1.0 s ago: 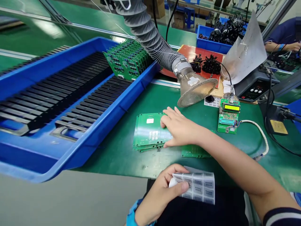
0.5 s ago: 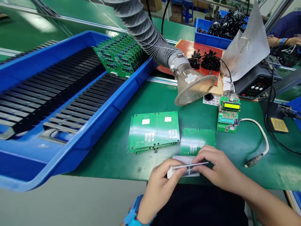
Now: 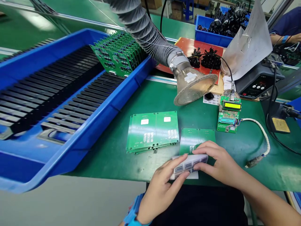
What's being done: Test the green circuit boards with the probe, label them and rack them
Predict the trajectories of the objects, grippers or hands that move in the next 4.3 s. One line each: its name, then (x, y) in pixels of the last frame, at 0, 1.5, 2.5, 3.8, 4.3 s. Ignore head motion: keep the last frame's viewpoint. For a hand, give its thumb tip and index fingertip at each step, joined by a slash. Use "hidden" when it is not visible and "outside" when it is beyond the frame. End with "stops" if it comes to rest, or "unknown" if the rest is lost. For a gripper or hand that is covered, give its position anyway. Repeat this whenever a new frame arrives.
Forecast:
sheet of white labels: (189, 166) (191, 178) (190, 172) (192, 183) (195, 181)
green circuit board panel: (198, 139) (198, 139) (197, 143) (156, 126) (156, 126)
left hand: (185, 174)/(187, 155) (190, 163)/(189, 168) (186, 159)/(188, 158) (183, 165)/(179, 185) (189, 161)/(193, 163)
right hand: (193, 166)/(191, 157) (193, 133)/(192, 138) (203, 150)/(203, 144) (197, 141)/(195, 146) (192, 137)/(192, 141)

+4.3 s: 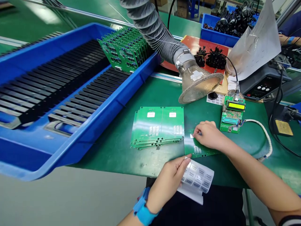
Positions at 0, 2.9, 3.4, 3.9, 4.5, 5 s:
stack of green circuit boards: (158, 131) (158, 131) (158, 126) (103, 99) (70, 78) (85, 76)
left hand: (191, 159)/(194, 161) (156, 159)/(149, 128) (142, 143)/(144, 140) (39, 104)/(61, 95) (15, 64)/(39, 64) (65, 68)/(27, 61)

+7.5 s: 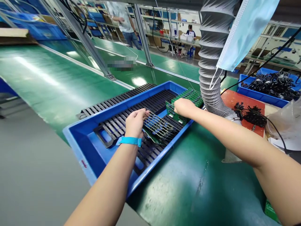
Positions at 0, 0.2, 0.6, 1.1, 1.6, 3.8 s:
left hand: (146, 111)/(146, 110) (146, 113)/(145, 109) (153, 113)/(149, 109) (154, 112)/(149, 110) (152, 111)/(150, 110) (154, 116)/(151, 113)
right hand: (178, 108)/(178, 110) (181, 108)/(180, 110) (160, 118)/(170, 122) (175, 113)/(174, 115) (162, 121)/(168, 124) (164, 117)/(164, 116)

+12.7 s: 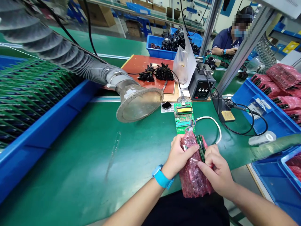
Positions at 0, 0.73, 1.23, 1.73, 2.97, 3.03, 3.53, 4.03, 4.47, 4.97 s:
pink bubble wrap: (194, 166) (196, 166) (193, 168) (197, 166) (204, 153) (204, 153) (204, 153) (192, 160) (189, 160) (180, 160)
small stack of green circuit boards with components: (201, 148) (201, 154) (197, 144) (198, 163) (173, 161) (174, 161) (169, 160) (122, 155) (117, 156) (117, 156)
right hand: (201, 162)/(211, 173) (201, 165)/(204, 166) (190, 160)/(206, 174) (224, 141)/(222, 155) unknown

